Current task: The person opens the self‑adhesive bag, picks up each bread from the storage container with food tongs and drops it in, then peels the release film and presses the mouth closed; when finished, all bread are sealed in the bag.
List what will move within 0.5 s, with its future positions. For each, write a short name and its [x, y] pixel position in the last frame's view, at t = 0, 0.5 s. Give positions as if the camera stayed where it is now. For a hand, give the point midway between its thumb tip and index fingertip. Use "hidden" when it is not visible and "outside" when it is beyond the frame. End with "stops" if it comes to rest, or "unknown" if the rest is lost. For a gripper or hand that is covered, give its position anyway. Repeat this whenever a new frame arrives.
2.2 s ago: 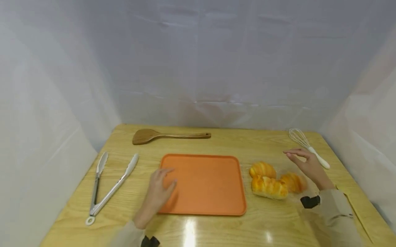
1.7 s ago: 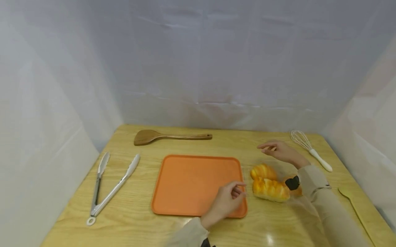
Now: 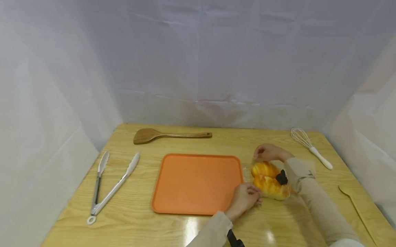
clear plastic bag of bread: [275, 181] [272, 173]
left hand: [254, 191] [245, 178]
right hand: [248, 156] [267, 142]

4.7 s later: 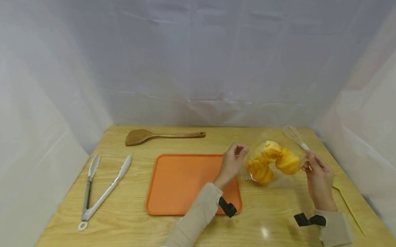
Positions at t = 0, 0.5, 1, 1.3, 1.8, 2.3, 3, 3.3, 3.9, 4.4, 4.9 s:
clear plastic bag of bread: [273, 160] [272, 161] [270, 158] [272, 157] [273, 159] [271, 161] [274, 163] [274, 163] [270, 164] [265, 166] [266, 166]
left hand: [241, 147] [247, 152] [241, 149] [242, 146] [244, 144] [247, 140] [245, 138] [245, 137] [250, 135] [252, 138] [253, 138]
right hand: [299, 151] [292, 151] [290, 148] [298, 148] [301, 147] [298, 146] [303, 144] [306, 145] [285, 142] [252, 134] [253, 134]

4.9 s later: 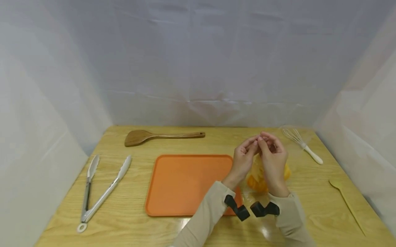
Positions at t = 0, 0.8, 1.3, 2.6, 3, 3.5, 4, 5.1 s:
right hand: [252, 135] [254, 138] [255, 139] [256, 140] [257, 139] [261, 138] [261, 140] [358, 149]

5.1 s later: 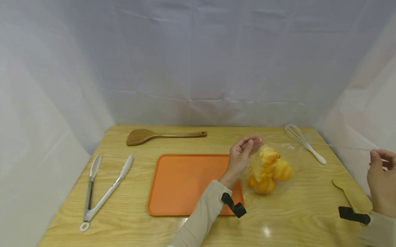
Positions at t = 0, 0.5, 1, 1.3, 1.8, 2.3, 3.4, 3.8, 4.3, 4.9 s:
thin clear release film strip: [339, 146] [331, 163] [324, 177] [320, 184] [310, 196] [311, 210] stops

